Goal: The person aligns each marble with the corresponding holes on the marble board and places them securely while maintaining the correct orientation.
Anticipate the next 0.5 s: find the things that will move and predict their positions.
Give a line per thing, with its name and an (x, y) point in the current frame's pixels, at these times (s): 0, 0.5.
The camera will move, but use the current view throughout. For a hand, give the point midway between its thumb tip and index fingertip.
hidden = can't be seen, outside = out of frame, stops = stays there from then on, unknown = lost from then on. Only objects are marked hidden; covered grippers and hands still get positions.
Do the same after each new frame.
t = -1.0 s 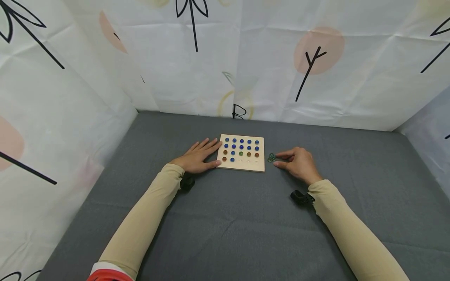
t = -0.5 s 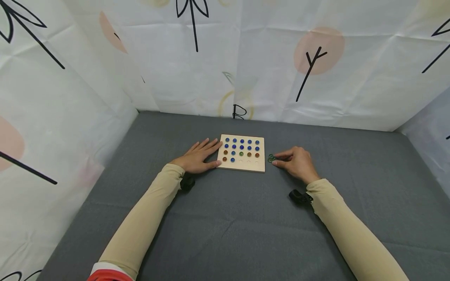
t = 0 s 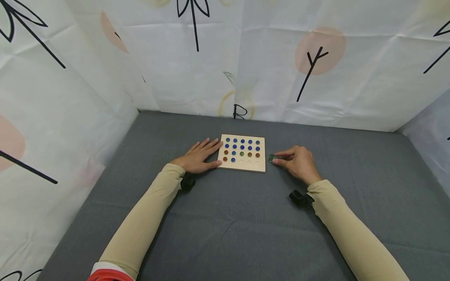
green glass marble: (274, 158) (263, 157)
right hand: (274, 158) (263, 159)

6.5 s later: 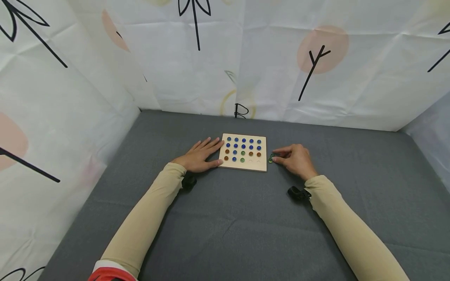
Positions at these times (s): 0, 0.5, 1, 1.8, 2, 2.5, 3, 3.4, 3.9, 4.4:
green glass marble: (273, 155) (273, 155) (273, 152) (259, 156) (256, 157) (251, 159) stops
right hand: (274, 155) (273, 156) (273, 153) (261, 159) (256, 159) (251, 160) (249, 161) (249, 161) (253, 160) (266, 158)

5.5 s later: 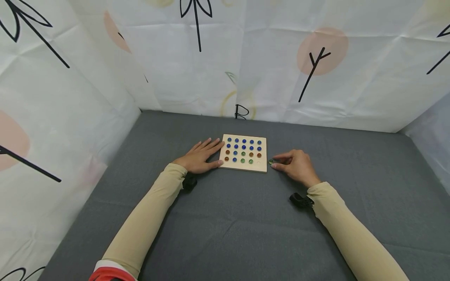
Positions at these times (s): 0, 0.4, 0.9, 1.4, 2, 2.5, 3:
green glass marble: (271, 162) (271, 161) (271, 161) (272, 159) (264, 160) (259, 161) (259, 162)
right hand: (273, 162) (271, 162) (271, 162) (272, 160) (265, 162) (259, 164) (260, 164)

